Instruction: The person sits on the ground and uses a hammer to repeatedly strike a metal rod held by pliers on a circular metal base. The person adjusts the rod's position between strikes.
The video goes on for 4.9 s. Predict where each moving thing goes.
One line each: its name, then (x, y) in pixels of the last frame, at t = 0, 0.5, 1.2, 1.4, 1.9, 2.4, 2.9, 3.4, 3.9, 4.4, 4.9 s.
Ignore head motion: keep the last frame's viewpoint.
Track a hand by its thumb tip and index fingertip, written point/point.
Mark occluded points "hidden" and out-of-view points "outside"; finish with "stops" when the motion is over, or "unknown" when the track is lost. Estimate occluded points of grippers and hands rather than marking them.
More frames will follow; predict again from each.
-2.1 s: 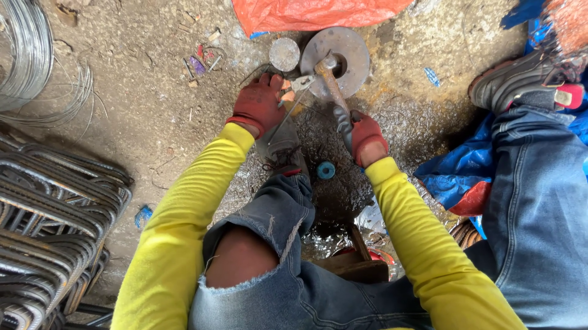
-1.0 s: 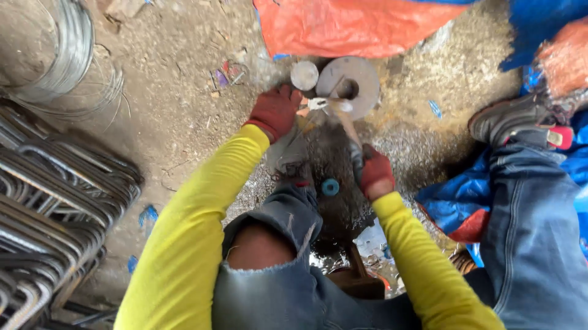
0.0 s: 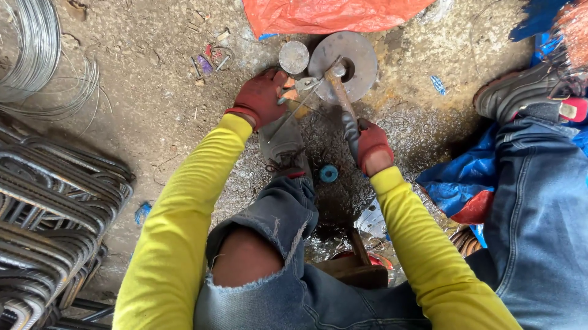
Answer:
hammer with rusty metal handle: (345, 104) (346, 104) (345, 103) (344, 103) (344, 103) (346, 111) (373, 127) (345, 102) stops
left hand: (282, 104)/(282, 83) (283, 103)/(283, 82) (284, 103)/(284, 84) (284, 103)/(284, 84) (285, 102)/(287, 82) (293, 93)/(282, 85) (297, 88)/(282, 89) (291, 105)/(283, 90) stops

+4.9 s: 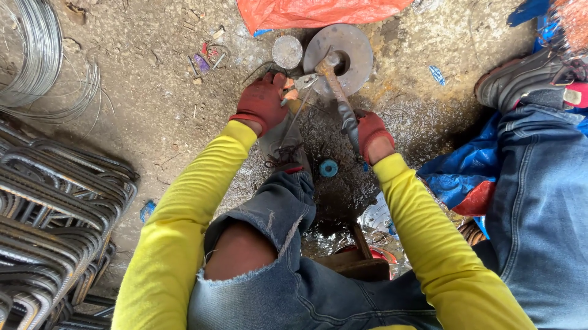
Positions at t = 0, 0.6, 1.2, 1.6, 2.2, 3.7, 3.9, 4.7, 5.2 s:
hammer with rusty metal handle: (341, 97) (341, 97) (341, 98) (341, 97) (390, 163) (339, 97) (339, 97) (342, 102) (338, 99)
right hand: (342, 116)/(343, 117) (343, 113)/(343, 117) (342, 113)/(343, 115) (342, 119)/(340, 119) (353, 144)/(349, 136) (340, 118)/(340, 120) (339, 116)/(338, 118) (341, 121)/(341, 127) (339, 118)/(339, 119)

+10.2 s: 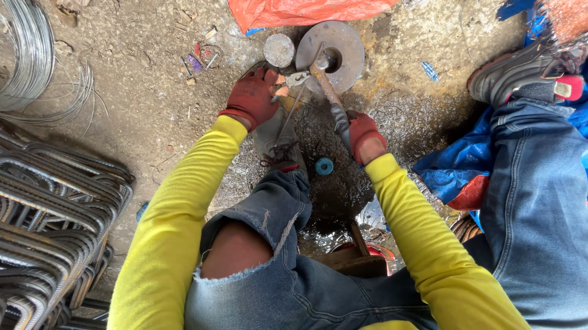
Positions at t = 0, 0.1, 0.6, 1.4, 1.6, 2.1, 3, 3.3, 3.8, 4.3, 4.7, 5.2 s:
hammer with rusty metal handle: (333, 98) (332, 99) (337, 109) (341, 100) (331, 96) (330, 96) (331, 97) (334, 113) (333, 97) (333, 95) stops
left hand: (277, 99)/(273, 76) (276, 100)/(272, 77) (274, 94)/(270, 79) (278, 83)/(268, 81) (276, 91)/(269, 83) (273, 100)/(268, 80) stops
right hand: (333, 115)/(335, 116) (333, 115)/(334, 117) (334, 123)/(336, 132) (340, 123)/(341, 126) (336, 119)/(337, 119) (333, 121)/(333, 119) (333, 117)/(334, 117) (329, 123)/(333, 131) (335, 117)/(339, 114) (336, 113)/(337, 118) stops

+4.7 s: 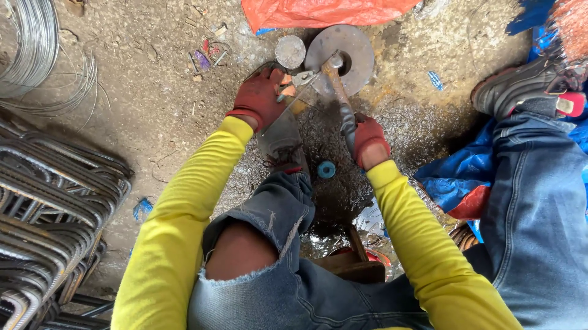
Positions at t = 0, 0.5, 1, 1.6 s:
orange-handled pliers: (288, 84) (289, 85) (285, 101) (230, 102)
left hand: (282, 99)/(280, 81) (283, 100)/(281, 79) (285, 117)/(274, 101) (251, 108)/(235, 100)
right hand: (343, 119)/(341, 120) (341, 118)/(340, 119) (343, 116)/(343, 119) (311, 116)/(312, 114)

